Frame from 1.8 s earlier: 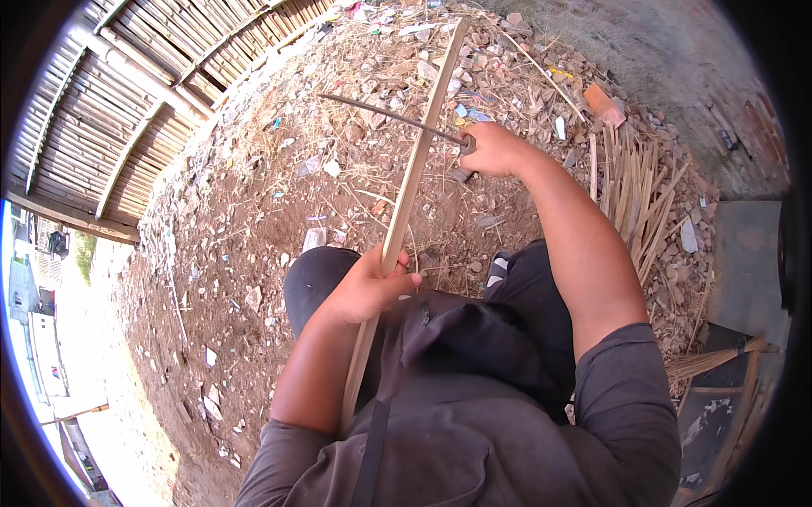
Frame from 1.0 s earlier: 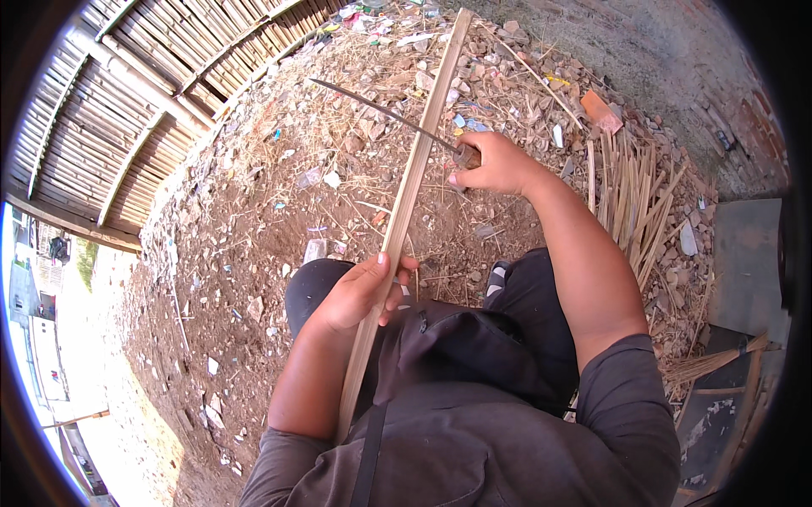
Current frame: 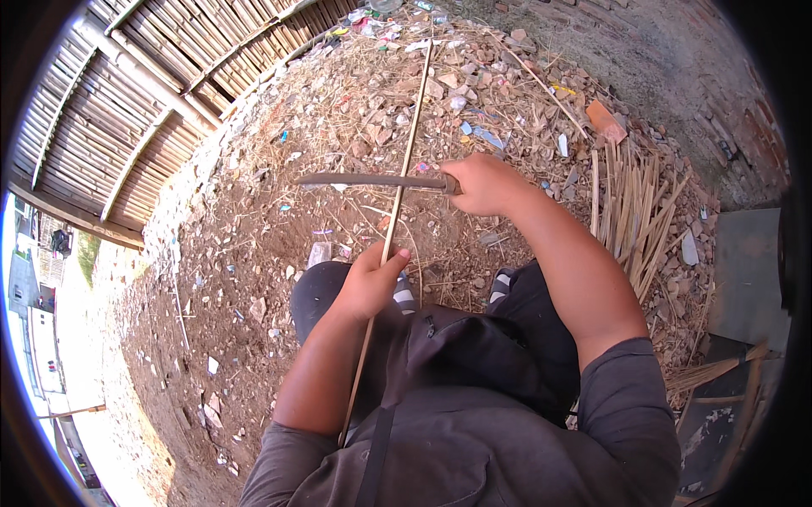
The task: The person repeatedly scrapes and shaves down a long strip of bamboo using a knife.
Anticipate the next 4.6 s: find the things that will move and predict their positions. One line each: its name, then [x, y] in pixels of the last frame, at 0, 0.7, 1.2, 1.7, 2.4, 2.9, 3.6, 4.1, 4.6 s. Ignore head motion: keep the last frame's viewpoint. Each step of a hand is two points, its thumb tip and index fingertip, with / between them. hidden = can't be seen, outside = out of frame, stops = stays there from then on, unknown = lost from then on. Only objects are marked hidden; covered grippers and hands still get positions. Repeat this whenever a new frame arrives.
long bamboo strip: [387, 245] [400, 246] [404, 244] [404, 251] [406, 245] [387, 237] [392, 229] [392, 235] [382, 234]
long knife with wooden handle: [393, 181] [405, 155] [390, 215] [409, 165] [421, 135] [395, 188] [402, 181] [434, 133] [403, 183]
left hand: [408, 254]/[404, 266] [412, 269]/[404, 265] [415, 273]/[402, 259] [418, 272]/[405, 262] [405, 299]/[394, 282] [382, 295]/[367, 278] [398, 246]/[387, 236] [410, 244]/[388, 247] [392, 258]/[373, 246]
right hand: [453, 197]/[454, 184] [465, 187]/[461, 173] [456, 211]/[457, 197] [471, 192]/[468, 185] [476, 175]/[475, 167] [465, 182]/[464, 171] [465, 193]/[460, 177] [478, 174]/[483, 167] [470, 190]/[469, 182]

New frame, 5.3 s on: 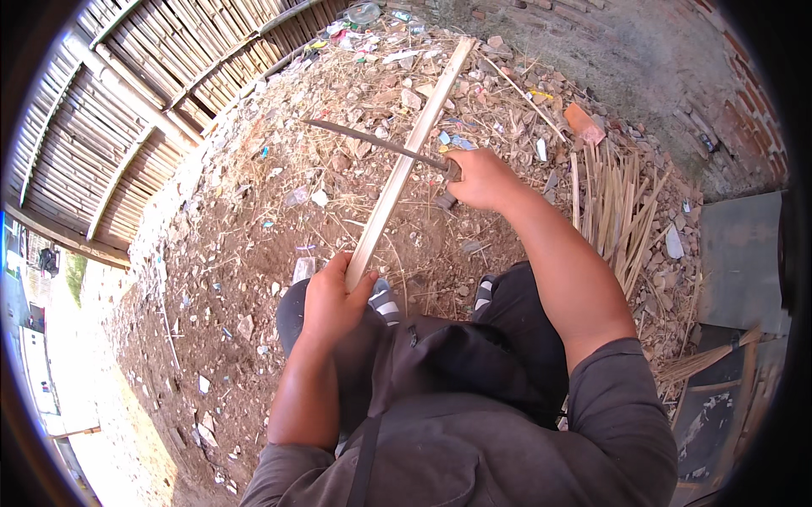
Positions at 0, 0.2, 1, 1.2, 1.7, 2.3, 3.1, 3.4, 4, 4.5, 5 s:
long bamboo strip: [363, 252] [366, 252] [366, 251] [356, 252] [363, 259] [362, 251] [367, 244] [351, 239] [326, 268] [352, 266] [357, 245]
long knife with wooden handle: [396, 148] [384, 170] [392, 179] [377, 171] [388, 215] [460, 89] [419, 120] [395, 165] [436, 92] [364, 196] [385, 142]
left hand: [374, 276]/[358, 262] [375, 278]/[358, 265] [367, 286]/[348, 270] [356, 292]/[338, 279] [359, 297]/[343, 282] [359, 294]/[342, 282] [352, 309]/[334, 292] [331, 336]/[315, 327] [310, 351]/[303, 335] [354, 291]/[345, 286] [378, 290]/[362, 278]
right hand: [453, 190]/[454, 178] [447, 201]/[450, 190] [463, 188]/[458, 178] [447, 186]/[446, 177] [450, 200]/[450, 189] [476, 160]/[478, 150] [473, 164]/[473, 150] [466, 164]/[467, 152] [479, 148]/[487, 141] [439, 206]/[436, 194] [444, 187]/[442, 179]

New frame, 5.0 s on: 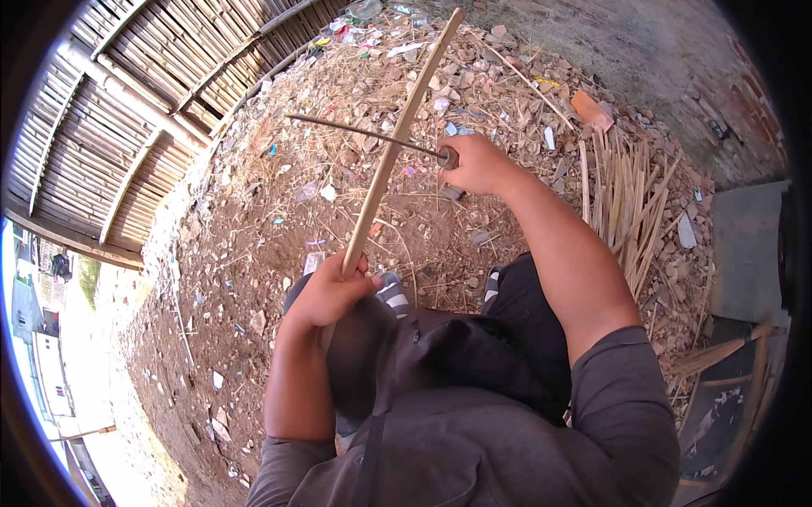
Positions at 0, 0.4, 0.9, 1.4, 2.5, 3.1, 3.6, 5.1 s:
long bamboo strip: [358, 240] [355, 241] [358, 240] [366, 245] [370, 240] [376, 251] [370, 237] [379, 254]
long knife with wooden handle: [383, 137] [391, 116] [377, 144] [380, 183] [383, 164] [429, 109] [417, 104] [429, 110]
left hand: [380, 283]/[364, 272] [379, 290]/[363, 272] [381, 289]/[367, 275] [382, 295]/[368, 279] [384, 295]/[373, 284] [384, 302]/[371, 292] [380, 300]/[366, 291] [384, 314]/[366, 303]
right hand: [444, 179]/[441, 171] [440, 161]/[444, 155] [444, 171]/[448, 163] [448, 171]/[448, 162] [458, 166]/[454, 155] [474, 154]/[472, 139] [475, 150]/[476, 138] [477, 161]/[472, 144]

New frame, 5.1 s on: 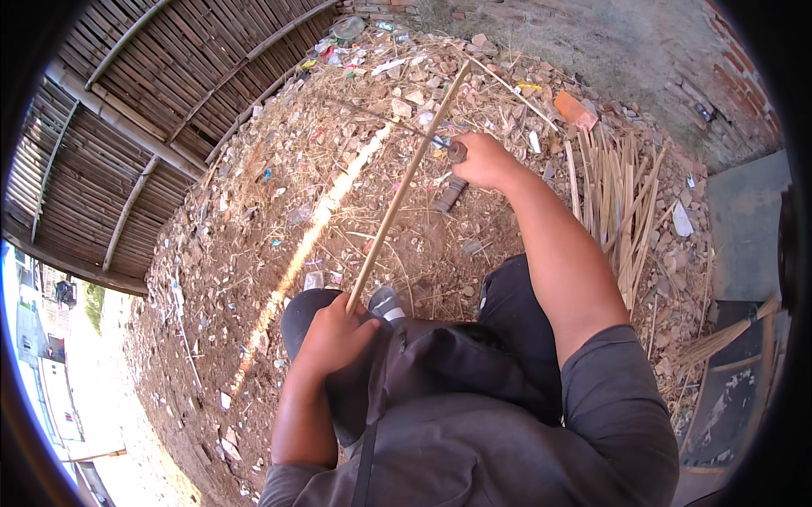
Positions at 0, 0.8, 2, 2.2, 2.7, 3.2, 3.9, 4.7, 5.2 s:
long knife with wooden handle: [406, 127] [376, 180] [376, 166] [384, 125] [379, 178] [382, 198] [400, 114] [381, 212] [383, 214]
left hand: [375, 326]/[358, 316] [373, 323]/[357, 312] [373, 323]/[358, 316] [369, 320]/[356, 315] [369, 318]/[357, 317] [377, 326]/[360, 317] [374, 327]/[358, 315] [356, 363]/[343, 352] [380, 334]/[359, 327]
right hand: [456, 171]/[450, 155] [441, 186]/[434, 178] [439, 182]/[437, 171] [445, 164]/[445, 152] [445, 169]/[447, 161] [447, 183]/[444, 170] [458, 158]/[457, 145] [451, 202]/[447, 187] [453, 214]/[451, 201]

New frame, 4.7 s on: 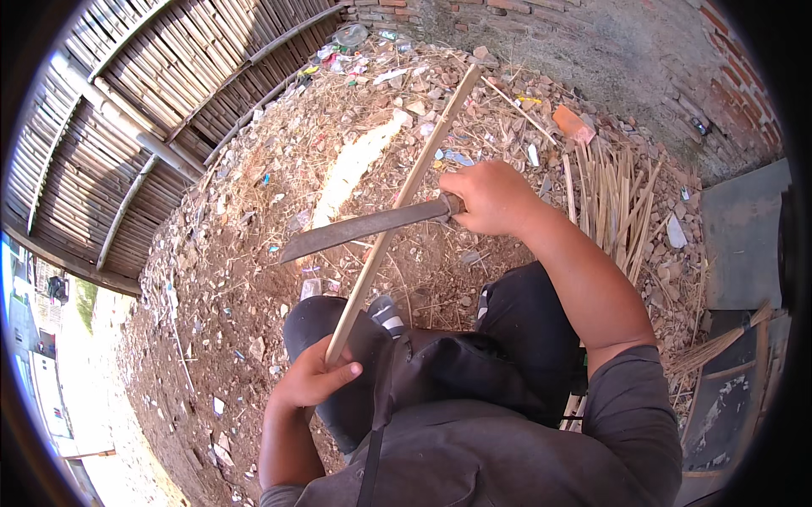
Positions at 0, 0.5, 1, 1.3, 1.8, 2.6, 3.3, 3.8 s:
long bamboo strip: [373, 264] [376, 275] [378, 276] [374, 275] [374, 272] [379, 264] [383, 261] [392, 257]
long knife with wooden handle: [391, 221] [391, 223] [379, 244] [382, 225] [376, 196] [391, 215] [401, 204] [438, 99]
left hand: [361, 369]/[348, 358] [385, 341]/[365, 334] [384, 343]/[366, 336] [383, 343]/[364, 335] [383, 346]/[364, 333] [384, 350]/[365, 337] [383, 358]/[367, 343] [382, 358]/[369, 343]
right hand: [460, 213]/[456, 199] [460, 225]/[459, 212] [445, 223]/[444, 210] [452, 218]/[452, 205] [440, 212]/[439, 201] [459, 205]/[460, 196] [464, 177]/[468, 165] [486, 148]/[483, 133]

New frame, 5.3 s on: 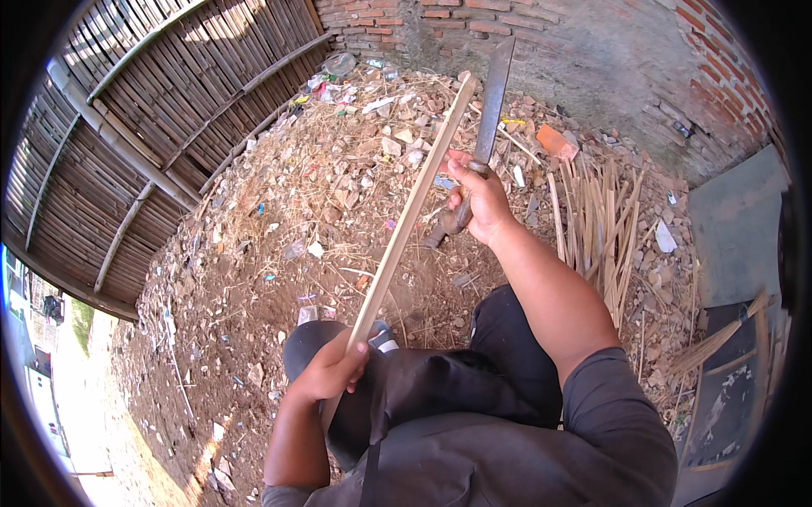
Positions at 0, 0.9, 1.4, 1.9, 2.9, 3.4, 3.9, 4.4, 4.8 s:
long bamboo strip: [387, 266] [380, 297] [370, 285] [357, 298] [365, 298] [363, 299] [362, 300] [355, 284] [368, 294]
long knife with wooden handle: [487, 131] [472, 134] [372, 285] [373, 231] [368, 272] [372, 272] [387, 190] [383, 187] [431, 146]
left hand: [364, 343]/[373, 344] [330, 457]/[310, 453] [338, 440]/[322, 450] stops
right hand: [452, 161]/[448, 156] [443, 169]/[448, 165] [419, 281]/[421, 257] [424, 264]/[424, 249] [423, 266]/[423, 256] [426, 258]/[429, 249] [436, 229]/[433, 217] [437, 222]/[434, 213] [457, 200]/[458, 184]

